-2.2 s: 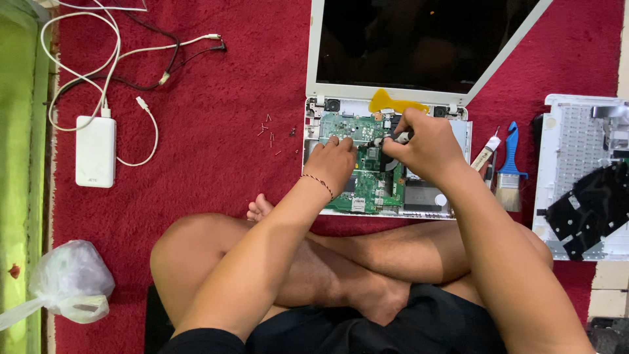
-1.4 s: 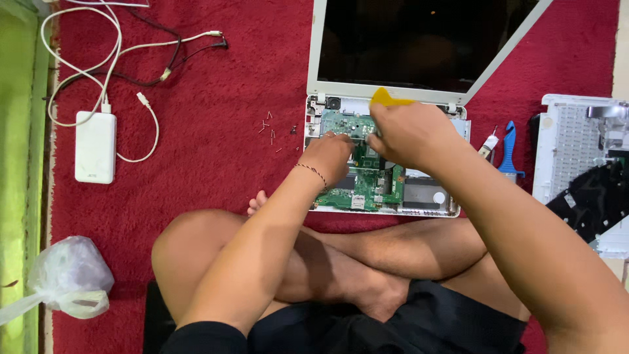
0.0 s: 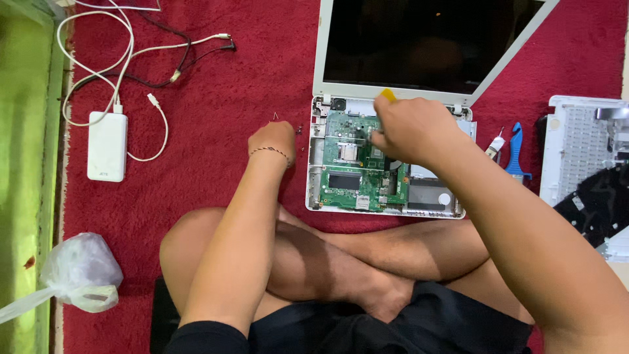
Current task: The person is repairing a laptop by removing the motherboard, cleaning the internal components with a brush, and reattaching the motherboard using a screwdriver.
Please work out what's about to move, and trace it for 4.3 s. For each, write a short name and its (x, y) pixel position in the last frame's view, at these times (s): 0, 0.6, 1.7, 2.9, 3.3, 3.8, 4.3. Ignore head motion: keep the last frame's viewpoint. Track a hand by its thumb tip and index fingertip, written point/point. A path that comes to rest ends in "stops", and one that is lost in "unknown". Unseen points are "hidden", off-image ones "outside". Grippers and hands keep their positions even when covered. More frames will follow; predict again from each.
tiny metal screw: hidden hidden hidden (339, 136) (350, 127) (356, 122) (354, 122)
left hand: (284, 141)/(284, 145) (299, 145)/(296, 144) (333, 144)/(332, 143) (335, 140)/(336, 136) (348, 132)/(349, 119) stops
right hand: (376, 132)/(390, 118) (376, 132)/(391, 121) (378, 132)/(391, 117) (376, 141)/(381, 123) (411, 128)/(422, 111) (425, 122)/(446, 121) (423, 124)/(445, 120)

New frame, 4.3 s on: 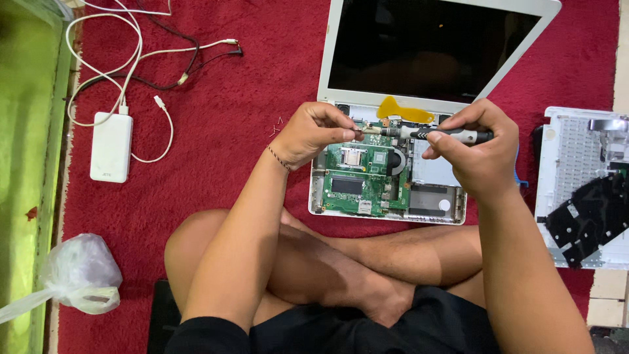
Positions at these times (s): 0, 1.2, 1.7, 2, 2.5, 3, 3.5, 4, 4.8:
black and silver screwdriver: (425, 134) (374, 158) (369, 159) (369, 160) (396, 141) (403, 136) (407, 134) (402, 138) (401, 139)
tiny metal screw: (361, 131) hidden hidden hidden (344, 148) (352, 134) (356, 132) (352, 137) (350, 139)
left hand: (353, 137)/(352, 128) (328, 159)/(320, 151) (329, 164)/(319, 153) (328, 163)/(319, 152) (342, 154)/(344, 150) (348, 139)/(354, 136) (349, 136)/(354, 128) (347, 142)/(353, 135) (346, 143)/(350, 139)
right hand: (428, 134)/(449, 131) (368, 161)/(375, 156) (363, 160)/(371, 156) (362, 163)/(369, 157) (385, 141)/(400, 136) (404, 135)/(418, 129) (412, 132)/(427, 126) (401, 136)/(417, 129) (402, 139)/(416, 131)

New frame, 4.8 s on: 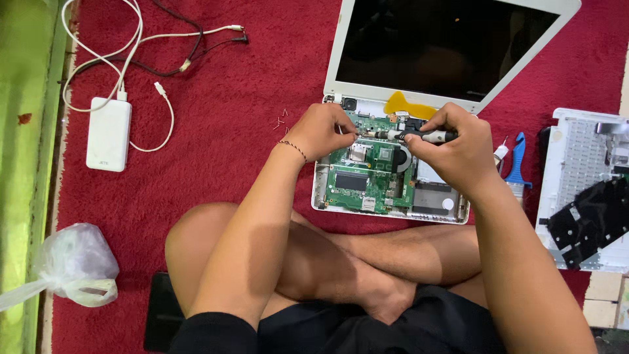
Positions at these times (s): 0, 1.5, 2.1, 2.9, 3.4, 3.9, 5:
black and silver screwdriver: (411, 136) (360, 157) hidden hidden hidden hidden (351, 171)
left hand: (352, 137)/(356, 134) (329, 152)/(325, 144) (350, 170)/(351, 125) (351, 154)/(361, 133) (350, 169)/(365, 99) (329, 150)/(336, 121) (303, 124)/(301, 118)
right hand: (411, 136)/(427, 128) (359, 165)/(367, 148) (350, 157)/(359, 140) (351, 149)/(358, 134) (353, 146)/(366, 135) (355, 153)/(362, 135) (353, 181)/(362, 172)

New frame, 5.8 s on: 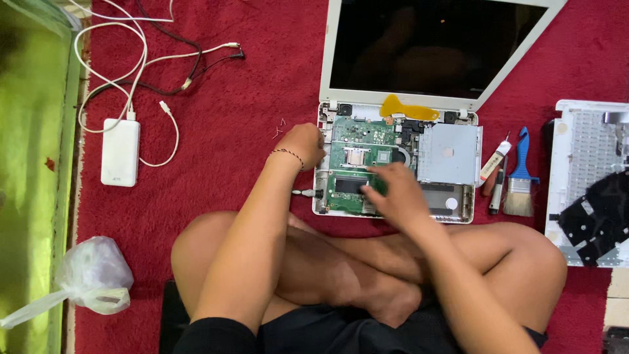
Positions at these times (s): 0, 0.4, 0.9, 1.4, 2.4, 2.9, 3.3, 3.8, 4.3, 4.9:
black and silver screwdriver: (309, 193) (309, 193) (309, 193) (309, 193) (315, 192) (304, 162) (307, 152) (297, 178) (290, 178) (290, 178)
green laptop motherboard: (364, 165) (366, 167) (365, 167) (367, 165) (378, 161) (378, 161) (377, 161) (383, 158) (394, 140) (378, 166)
left hand: (320, 153)/(321, 154) (325, 159)/(325, 157) (330, 164)/(325, 158) (336, 164)/(330, 157) (309, 197)/(307, 183) (296, 169)/(293, 167) (303, 161)/(305, 155) (289, 181)/(286, 174) (404, 172)/(388, 124) (344, 140)/(344, 143)
right hand: (364, 190)/(367, 171) (400, 178)/(402, 165) (398, 178)/(400, 166) (399, 178)/(402, 166) (411, 166)/(414, 155) (411, 167)/(413, 156) (413, 164)/(414, 154) (425, 161)/(425, 151) (389, 178)/(397, 161) (406, 164)/(409, 171)

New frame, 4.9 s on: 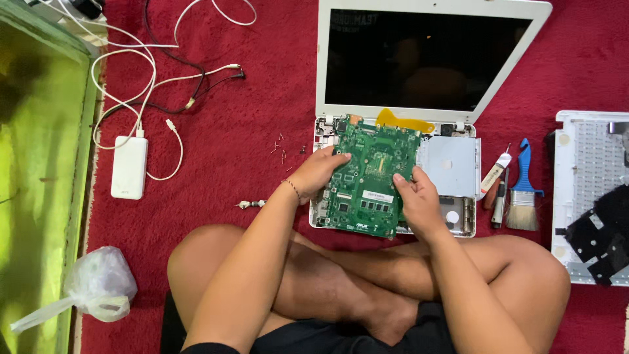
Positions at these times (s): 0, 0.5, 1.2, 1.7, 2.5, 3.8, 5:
green laptop motherboard: (371, 179) (363, 198) (357, 191) (354, 185) (355, 181) (350, 181) (349, 182)
left hand: (338, 154)/(339, 157) (316, 123)/(313, 93) (324, 106)/(320, 81) (318, 105)/(323, 78) (321, 109)/(325, 76) (315, 112)/(324, 79) (320, 115)/(319, 75)
right hand: (399, 176)/(402, 183) (388, 185)/(385, 185) (383, 177)/(380, 177) (378, 172)/(378, 171) (380, 168)/(379, 166) (367, 169)/(374, 169) (345, 188)/(357, 162)

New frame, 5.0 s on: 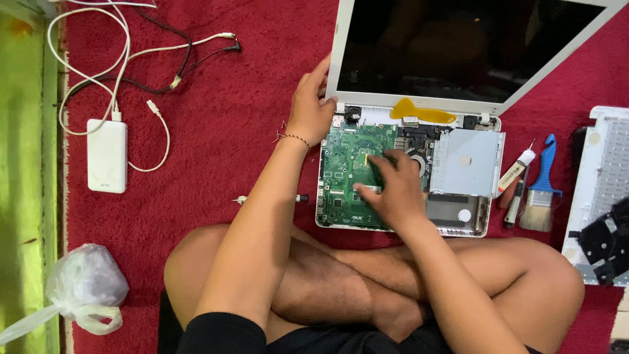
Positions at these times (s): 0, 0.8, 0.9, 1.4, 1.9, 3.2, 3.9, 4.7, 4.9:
left hand: (331, 102)/(333, 55) (317, 104)/(330, 79) (318, 103)/(330, 81) (316, 104)/(326, 88) (325, 106)/(330, 74) (356, 112)/(366, 81) (376, 156)/(386, 137) (323, 206)/(323, 181) (343, 209)/(344, 189)
right hand: (356, 186)/(370, 157) (333, 208)/(344, 164) (333, 207)/(344, 163) (336, 184)/(347, 154) (401, 181)/(417, 154) (402, 135)/(402, 132) (445, 164)/(446, 148) (426, 199)/(430, 190) (410, 222)/(409, 209)

